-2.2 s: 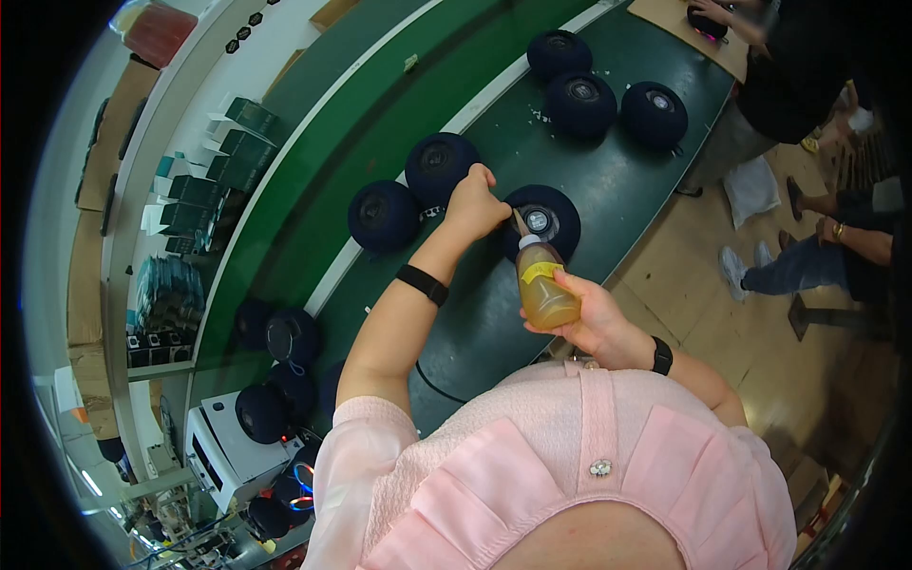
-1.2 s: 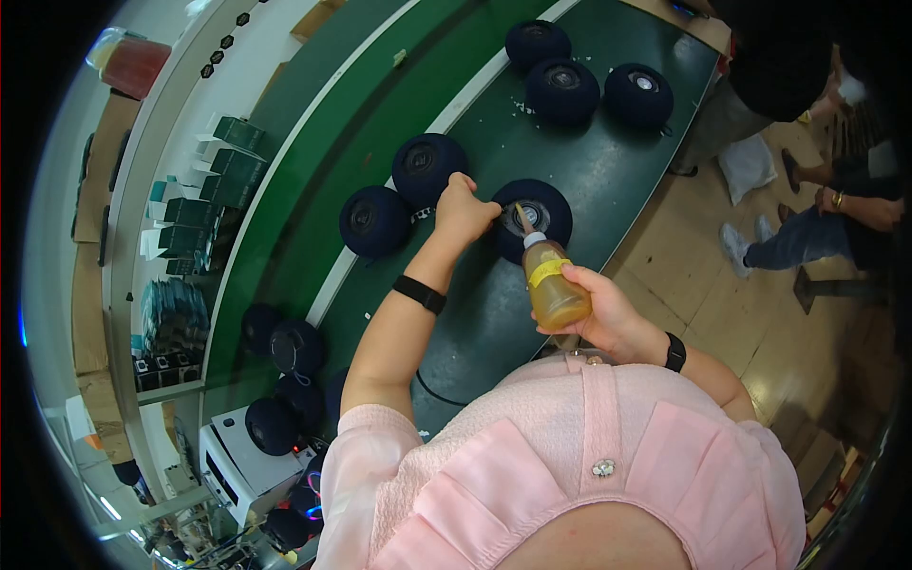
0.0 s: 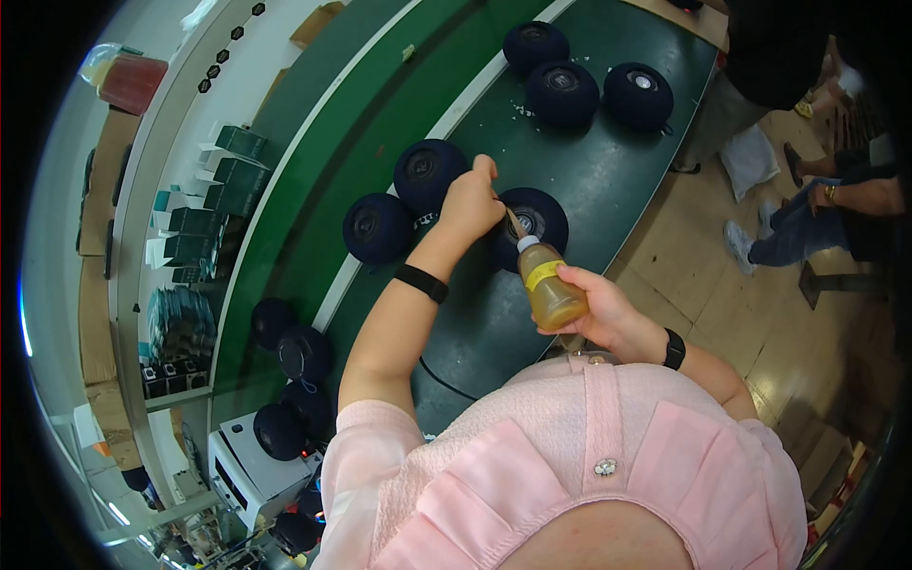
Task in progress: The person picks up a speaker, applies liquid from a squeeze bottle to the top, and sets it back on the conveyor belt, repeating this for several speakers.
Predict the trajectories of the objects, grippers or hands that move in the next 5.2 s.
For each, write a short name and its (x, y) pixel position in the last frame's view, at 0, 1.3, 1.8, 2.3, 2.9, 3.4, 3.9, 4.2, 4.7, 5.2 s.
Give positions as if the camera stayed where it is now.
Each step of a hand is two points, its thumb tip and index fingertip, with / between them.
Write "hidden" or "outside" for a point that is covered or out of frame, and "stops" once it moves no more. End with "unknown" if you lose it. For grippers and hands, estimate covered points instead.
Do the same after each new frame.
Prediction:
squeeze bottle with yellow label: (549, 285) (551, 284) (554, 282) (565, 284) (570, 291) (680, 271) (744, 228) (762, 229) (766, 248) (723, 250)
round navy speaker: (527, 229) (539, 226) (539, 225) (539, 225) (539, 224) (536, 226) (536, 226) (548, 227) stops
right hand: (562, 264)/(539, 280) (561, 270)/(540, 280) (568, 265)/(544, 274) (577, 271)/(555, 279) (580, 286)/(567, 283) (686, 300)/(657, 226) (755, 255)/(741, 206) (776, 257)/(760, 203) (777, 275)/(765, 223) (740, 276)/(722, 220)

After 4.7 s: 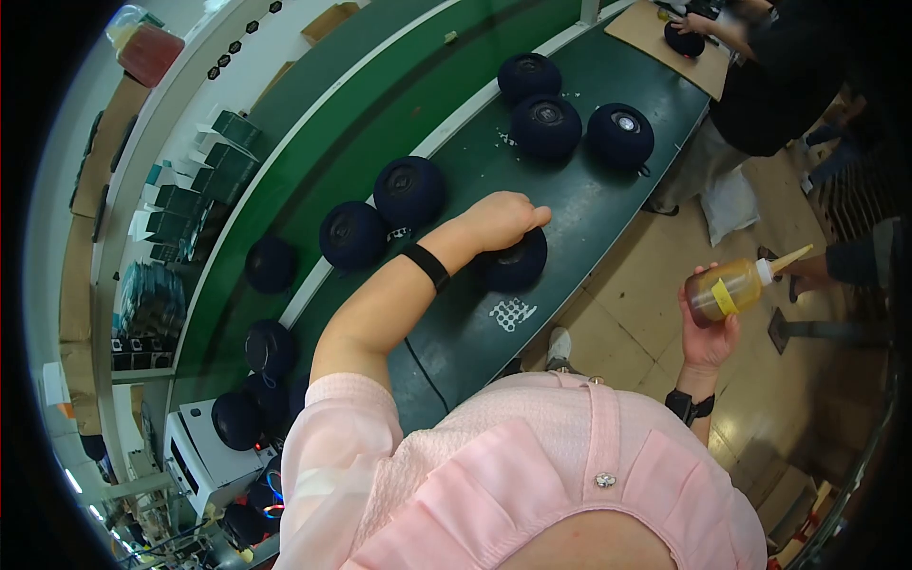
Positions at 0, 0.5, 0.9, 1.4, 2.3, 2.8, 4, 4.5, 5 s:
squeeze bottle with yellow label: (725, 291) (680, 290) (665, 285) (674, 268) (673, 265) (617, 272) (553, 280) (557, 287) (522, 298)
round navy speaker: (509, 254) (514, 250) (508, 201) (505, 194) (528, 151) stops
round navy speaker: (299, 396) (299, 396) (299, 396) (299, 396) (299, 396) (299, 396) (299, 396) (299, 396) (340, 412)
round navy speaker: (271, 265) (271, 265) (271, 265) (271, 265) (271, 265) (271, 265) (296, 302) (303, 298) (303, 298)
round navy speaker: (353, 235) (353, 235) (353, 235) (353, 235) (353, 235) (353, 235) (353, 235) (370, 250) (376, 262)
left hand: (520, 226)/(535, 222) (500, 210)/(501, 185) (506, 166)/(501, 145) (507, 223)/(462, 211) (511, 195)/(473, 176) (312, 255)/(299, 245) (313, 279)/(261, 266) (380, 267)/(324, 240) (317, 409)/(309, 415)
right hand: (733, 317)/(728, 267) (693, 315)/(683, 261) (682, 311)/(663, 257) (693, 291)/(670, 241) (690, 287)/(666, 238) (638, 296)/(607, 246) (573, 297)/(544, 252) (579, 306)/(547, 258) (549, 311)/(510, 275)

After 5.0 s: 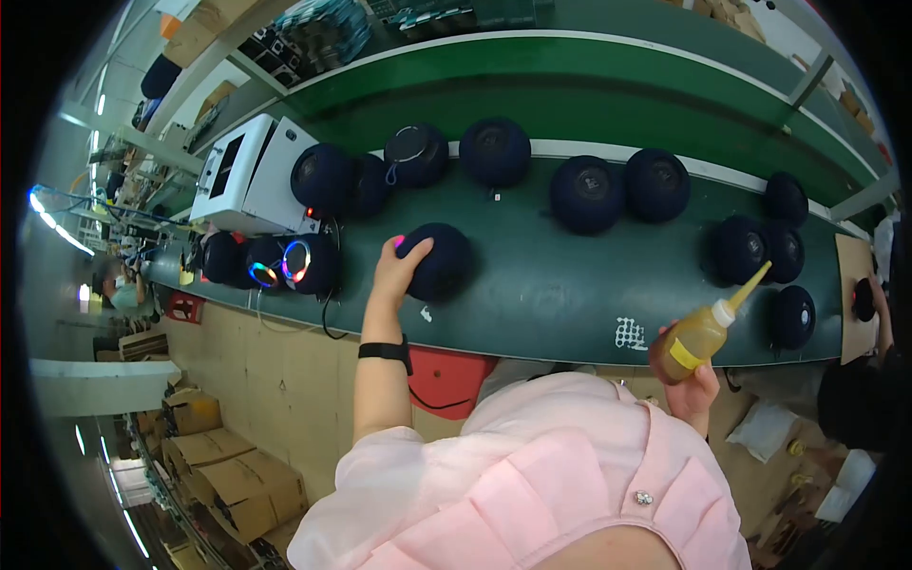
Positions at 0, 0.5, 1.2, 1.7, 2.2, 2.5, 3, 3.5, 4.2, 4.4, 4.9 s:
squeeze bottle with yellow label: (690, 343) (687, 349) (684, 385) (662, 373) (651, 357) (655, 351) (654, 360) stops
round navy speaker: (437, 262) (592, 300) (617, 302) (639, 300) (655, 294) (654, 292) (647, 295) (646, 295) (648, 300) (653, 297) (649, 292)
left hand: (428, 242)/(402, 236) (538, 267)/(517, 256) (615, 263)/(619, 242) (628, 265)/(625, 246) (640, 273)/(634, 248) (643, 273)/(635, 247) (639, 269)/(637, 245) (639, 269)/(639, 245) (682, 289)/(697, 295) (684, 276)/(703, 273) (671, 256)/(689, 240)
right hand: (703, 372)/(693, 320) (703, 371)/(687, 326) (711, 395)/(682, 362) (682, 369)/(657, 365) (671, 352)/(642, 346) (675, 347)/(648, 338) (676, 351)/(646, 345) unknown

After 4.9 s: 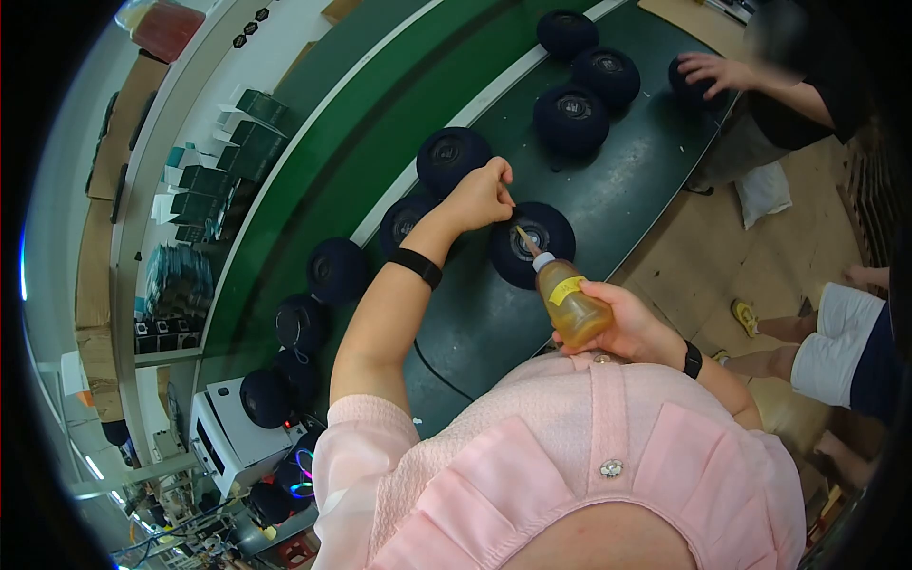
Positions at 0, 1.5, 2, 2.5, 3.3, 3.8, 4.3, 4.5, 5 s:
squeeze bottle with yellow label: (571, 302) (568, 297) (567, 301) (567, 304) (559, 287) (563, 287) stops
round navy speaker: (532, 245) (535, 245) (541, 247) (541, 243) (549, 229) (553, 227) stops
left hand: (505, 211)/(504, 183) (496, 208)/(496, 188) (549, 225)/(568, 215) (535, 205)/(539, 182) (519, 199)/(511, 173) (521, 200)/(511, 174) (521, 201)/(509, 173) (520, 200)/(512, 177) (562, 198)/(579, 190)
right hand: (584, 280)/(558, 298) (580, 276)/(552, 296) (580, 284)/(555, 298) (582, 285)/(556, 299) (574, 273)/(549, 282) (578, 270)/(552, 279) stops

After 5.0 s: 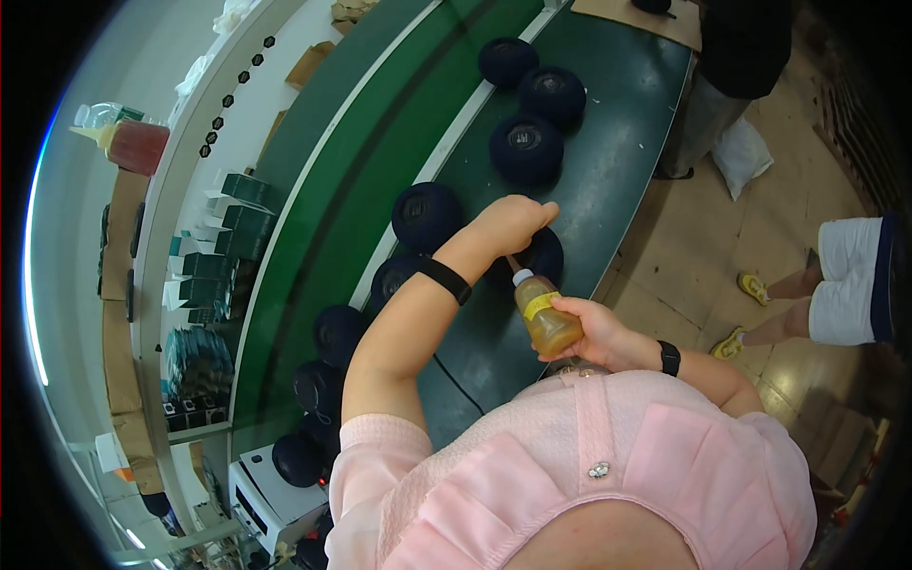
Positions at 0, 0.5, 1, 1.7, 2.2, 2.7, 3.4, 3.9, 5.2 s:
squeeze bottle with yellow label: (546, 315) (547, 325) (539, 317) (544, 312) (551, 309) (595, 312) (631, 263) (640, 216) (460, 346)
round navy speaker: (524, 259) (520, 259) (519, 261) (524, 255) (523, 256) (523, 257) (504, 212) (526, 144) hidden
left hand: (525, 231)/(540, 220) (500, 225)/(499, 202) (490, 232)/(486, 206) (489, 232)/(482, 207) (491, 233)/(483, 208) (453, 262)/(433, 261) (513, 238)/(451, 221) (537, 163)/(477, 151) (313, 473)/(314, 476)
right hand: (555, 295)/(536, 311) (555, 304)/(537, 320) (548, 300)/(529, 312) (554, 291)/(531, 307) (561, 292)/(539, 304) (600, 326)/(596, 287) (638, 285)/(630, 241) (644, 235)/(636, 199) (469, 365)/(450, 313)

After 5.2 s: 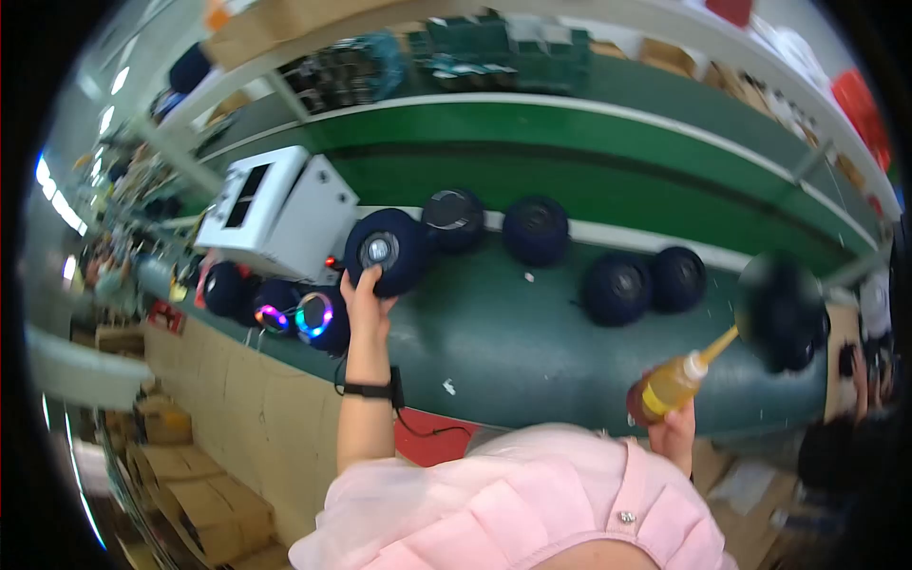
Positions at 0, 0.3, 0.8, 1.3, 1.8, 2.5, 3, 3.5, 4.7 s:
squeeze bottle with yellow label: (664, 390) (684, 415) (665, 409) (615, 376) (637, 385) (680, 431) (691, 473) (688, 470) (685, 449)
round navy speaker: (386, 252) (587, 357) (644, 354) (644, 354) (644, 354) (644, 354) (639, 358) (668, 379) (675, 380)
round navy speaker: (228, 288) (228, 288) (228, 288) (219, 289) (236, 303) (563, 356) (574, 375) stops
left hand: (377, 268)/(354, 262) (581, 359)/(558, 330) (334, 282)/(324, 281) (210, 280)/(223, 298) (222, 325)/(231, 315) (542, 354)/(533, 317) (676, 353)/(682, 352) (685, 348)/(687, 327) (703, 349)/(715, 335)
right hand: (670, 413)/(674, 364) (686, 437)/(691, 389) (673, 430)/(677, 384) (625, 397)/(630, 346) (640, 410)/(641, 366) (690, 446)/(683, 411) (707, 484)/(690, 449) (709, 473)/(686, 451) (704, 450)/(680, 436)

